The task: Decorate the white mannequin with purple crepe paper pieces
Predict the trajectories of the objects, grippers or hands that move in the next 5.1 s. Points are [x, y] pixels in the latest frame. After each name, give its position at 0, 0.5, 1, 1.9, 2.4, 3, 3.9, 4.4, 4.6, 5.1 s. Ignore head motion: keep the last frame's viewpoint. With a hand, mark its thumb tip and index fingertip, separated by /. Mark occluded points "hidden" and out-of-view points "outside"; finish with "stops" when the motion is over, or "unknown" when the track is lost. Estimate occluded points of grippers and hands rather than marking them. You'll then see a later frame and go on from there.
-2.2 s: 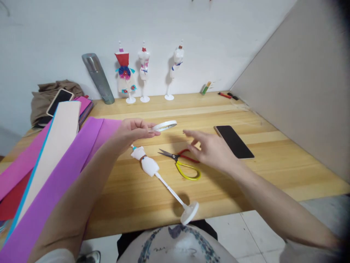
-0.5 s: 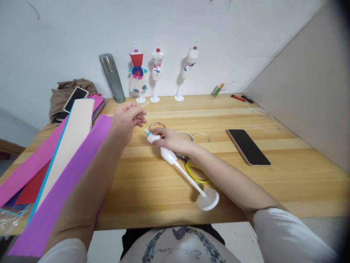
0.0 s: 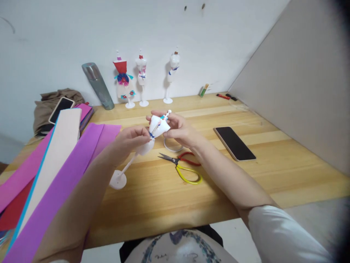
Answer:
white mannequin with teal collar and brown belt: [144, 147] [147, 143] [149, 143] [144, 144] [152, 142] [151, 158] [157, 174] [151, 179] stops
left hand: [154, 139]/[148, 142] [153, 142]/[148, 145] [152, 140]/[149, 145] [141, 146]/[141, 151] [145, 150]/[143, 153] [158, 146]/[153, 150] [141, 138]/[133, 142] [148, 139]/[143, 140] [148, 138]/[143, 139] [151, 139]/[146, 141]
right hand: [162, 137]/[150, 116] [165, 124]/[170, 127] [167, 125]/[172, 128] [171, 139]/[168, 143] [171, 134]/[170, 137] [177, 146]/[159, 129] [142, 145]/[146, 142] [141, 160]/[142, 159] [146, 148]/[147, 147] [151, 136]/[153, 138]

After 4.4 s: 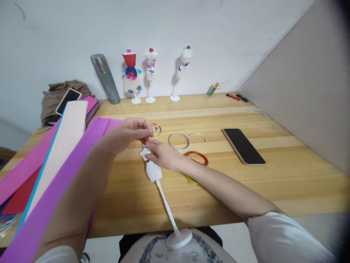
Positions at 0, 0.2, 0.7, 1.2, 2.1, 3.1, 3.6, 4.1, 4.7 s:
left hand: [156, 135]/[150, 136] [156, 134]/[150, 134] [159, 135]/[153, 137] [159, 137]/[153, 140] [156, 134]/[149, 136] [148, 143]/[144, 145] [142, 150]/[141, 152] [144, 149]/[143, 150] [148, 143]/[147, 143]
right hand: [146, 156]/[146, 155] [151, 144]/[153, 143] [159, 132]/[160, 134] [165, 134]/[167, 138] [191, 131]/[200, 130] [154, 137]/[159, 140] [150, 147]/[151, 148] [151, 146]/[151, 149] [156, 139]/[157, 142]

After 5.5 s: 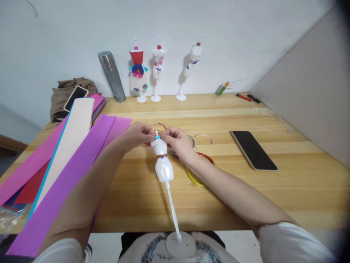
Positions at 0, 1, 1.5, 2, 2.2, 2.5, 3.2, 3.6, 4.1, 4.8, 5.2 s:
white mannequin with teal collar and brown belt: [165, 175] [166, 176] [165, 176] [166, 177] [167, 183] [167, 185] [172, 168] [166, 167] [158, 164] [155, 162] [162, 168]
left hand: [154, 140]/[153, 140] [157, 141]/[153, 140] [156, 142]/[153, 141] [160, 140]/[154, 142] [160, 140]/[152, 143] [161, 138]/[152, 141] [171, 129]/[168, 125] [177, 134]/[167, 122] [172, 129]/[166, 121] [171, 128]/[168, 119] [173, 129]/[175, 120]
right hand: [159, 136]/[163, 139] [162, 136]/[165, 140] [161, 138]/[163, 139] [161, 137]/[163, 137] [160, 137]/[162, 139] [159, 137]/[161, 139] [173, 124]/[174, 127] [177, 121]/[175, 125] [190, 117]/[173, 118] [179, 121]/[179, 125] [178, 124]/[182, 128]

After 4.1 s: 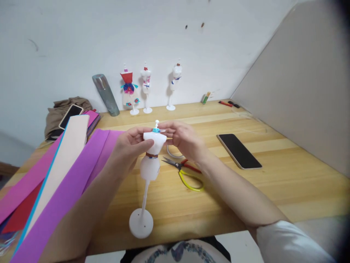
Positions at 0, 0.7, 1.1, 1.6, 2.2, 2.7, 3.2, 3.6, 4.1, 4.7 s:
white mannequin with teal collar and brown belt: [149, 172] [147, 171] [154, 177] [164, 181] [150, 169] [150, 176] [158, 170] stops
purple crepe paper sheet: [68, 185] [68, 185] [68, 185] [68, 185] [68, 185] [84, 198] [89, 192] [89, 193] [88, 192] [93, 178]
thin reddish tape ring: [150, 140] [150, 140] [150, 140] [150, 140] [150, 140] [150, 140] [150, 140] [151, 140] [160, 132] hidden
left hand: [158, 140]/[154, 132] [157, 139]/[156, 130] [158, 140]/[161, 131] [160, 143]/[158, 122] [122, 128]/[120, 133] [100, 146]/[96, 142] [104, 142]/[101, 139] [104, 144]/[98, 141] [101, 147]/[97, 148] [108, 133]/[107, 132]
right hand: [171, 129]/[159, 130] [162, 133]/[165, 135] [162, 135]/[168, 137] [165, 135]/[170, 140] [142, 161]/[142, 157] [141, 163]/[147, 171] [162, 141]/[160, 144] [156, 144]/[155, 146] [164, 136]/[163, 138] [153, 135]/[151, 130]

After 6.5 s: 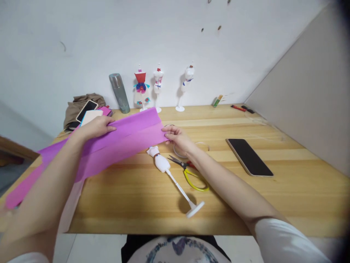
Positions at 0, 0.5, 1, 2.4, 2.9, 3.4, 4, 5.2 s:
scissors with red and yellow handles: [190, 170] [190, 170] [190, 170] [190, 170] [188, 145] [187, 122] [177, 121] [181, 121]
purple crepe paper sheet: [107, 146] [110, 150] [107, 152] [103, 156] [103, 156] [103, 155] [106, 150] [120, 144]
left hand: [116, 129]/[113, 130] [120, 133]/[113, 136] [122, 136]/[117, 137] [147, 143]/[143, 147] [150, 140]/[149, 143] [152, 139]/[147, 142] [145, 136]/[139, 138] [149, 132]/[146, 134]
right hand: [162, 136]/[162, 131] [159, 138]/[160, 135] [161, 139]/[161, 136] [180, 146]/[181, 146] unknown

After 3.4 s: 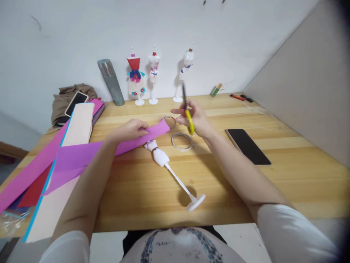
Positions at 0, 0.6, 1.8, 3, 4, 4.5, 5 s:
scissors with red and yellow handles: [188, 113] [176, 112] [180, 111] [201, 128] stops
purple crepe paper sheet: [96, 153] [99, 147] [115, 139] [115, 144] stops
left hand: [149, 132]/[144, 136] [141, 130]/[135, 132] [146, 125]/[142, 128] [149, 134]/[141, 138] stops
right hand: [175, 121]/[183, 110] [164, 121]/[170, 112] [170, 119]/[174, 111] [197, 139]/[184, 131] [196, 142]/[187, 132] [197, 143]/[185, 133] unknown

